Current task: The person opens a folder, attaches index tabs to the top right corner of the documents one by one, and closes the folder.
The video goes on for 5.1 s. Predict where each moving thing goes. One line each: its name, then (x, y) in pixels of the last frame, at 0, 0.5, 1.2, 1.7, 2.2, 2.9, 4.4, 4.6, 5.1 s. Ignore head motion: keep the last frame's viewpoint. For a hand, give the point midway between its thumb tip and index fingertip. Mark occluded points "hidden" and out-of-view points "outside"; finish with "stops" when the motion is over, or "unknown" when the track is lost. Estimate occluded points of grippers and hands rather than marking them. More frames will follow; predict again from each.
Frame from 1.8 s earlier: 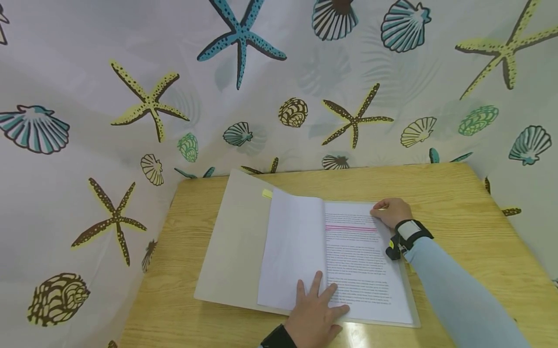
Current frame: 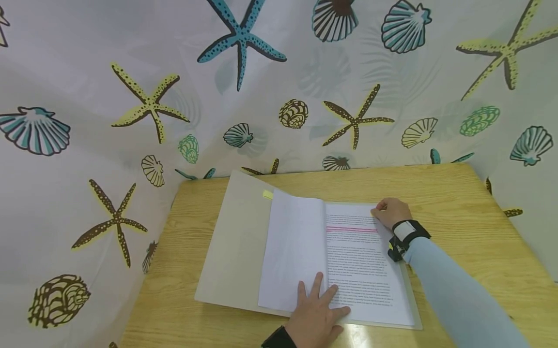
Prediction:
right hand: (372, 210) (372, 209) (374, 211) (374, 211) (375, 211) (381, 216) (379, 265) stops

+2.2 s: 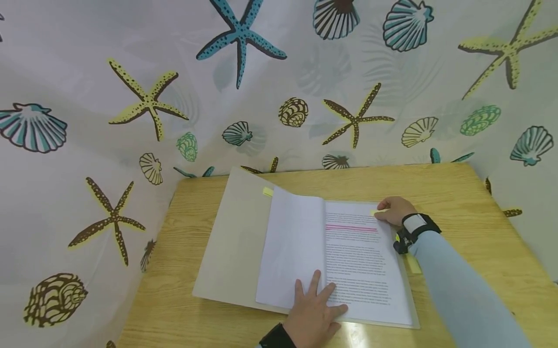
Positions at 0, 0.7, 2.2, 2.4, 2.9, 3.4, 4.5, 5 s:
yellow index tab: (379, 212) (383, 214) (272, 194) stops
left hand: (343, 310) (338, 303) (277, 289) (278, 290) stops
right hand: (374, 211) (381, 215) (378, 264) (378, 265) (375, 266) (374, 265) (389, 246) (366, 240)

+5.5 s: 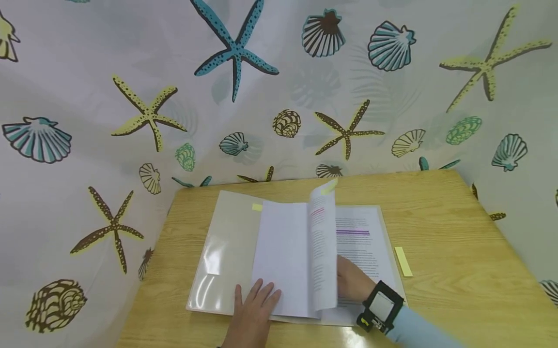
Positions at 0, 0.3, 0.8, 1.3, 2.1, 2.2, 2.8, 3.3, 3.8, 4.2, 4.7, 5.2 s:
page with pink highlight: (310, 255) (288, 253) stops
pad of yellow index tabs: (404, 261) (404, 261) (404, 261) (404, 261) (400, 261) (400, 261) (394, 255) (332, 301) (328, 298) (327, 295) (326, 296) (323, 291)
left hand: (275, 298) (275, 299) (292, 285) (318, 284) (316, 290) (316, 290) (318, 286) (329, 291) (324, 293) (323, 289) (326, 291) (322, 286)

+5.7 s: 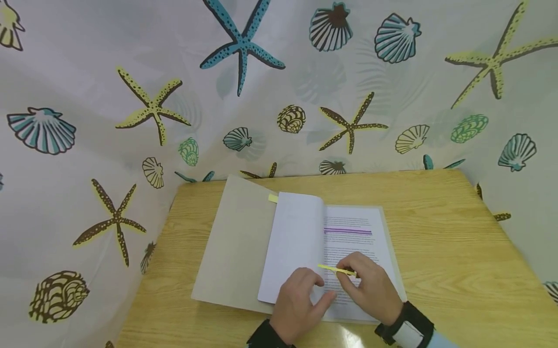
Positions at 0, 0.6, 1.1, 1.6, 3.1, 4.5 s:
pad of yellow index tabs: (337, 270) (325, 275) (339, 264) (393, 242) (403, 259) (403, 259)
yellow index tab: hidden hidden (322, 275) (320, 273) (330, 278) (336, 293)
left hand: (329, 280) (321, 284) (318, 283) (315, 278) (324, 278) (334, 285)
right hand: (335, 268) (326, 271) (342, 260) (390, 239) (348, 273) (336, 287)

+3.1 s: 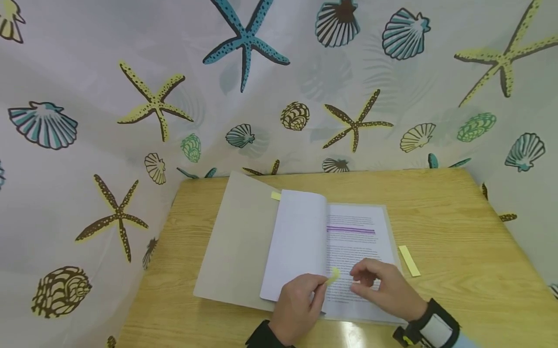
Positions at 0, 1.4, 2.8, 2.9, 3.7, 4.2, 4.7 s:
yellow index tab: (332, 277) (339, 293) (390, 218) (389, 215) (381, 210) stops
left hand: (326, 278) (337, 285) (343, 306) stops
right hand: (351, 273) (339, 287) (375, 216) (376, 212) (369, 209) stops

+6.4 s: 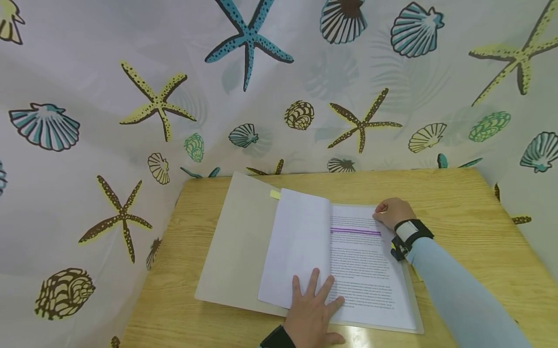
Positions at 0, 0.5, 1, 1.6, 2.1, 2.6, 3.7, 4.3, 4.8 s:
right hand: (373, 213) (376, 213) (376, 213) (376, 213) (376, 213) (377, 214) (381, 209) (368, 274) (368, 276)

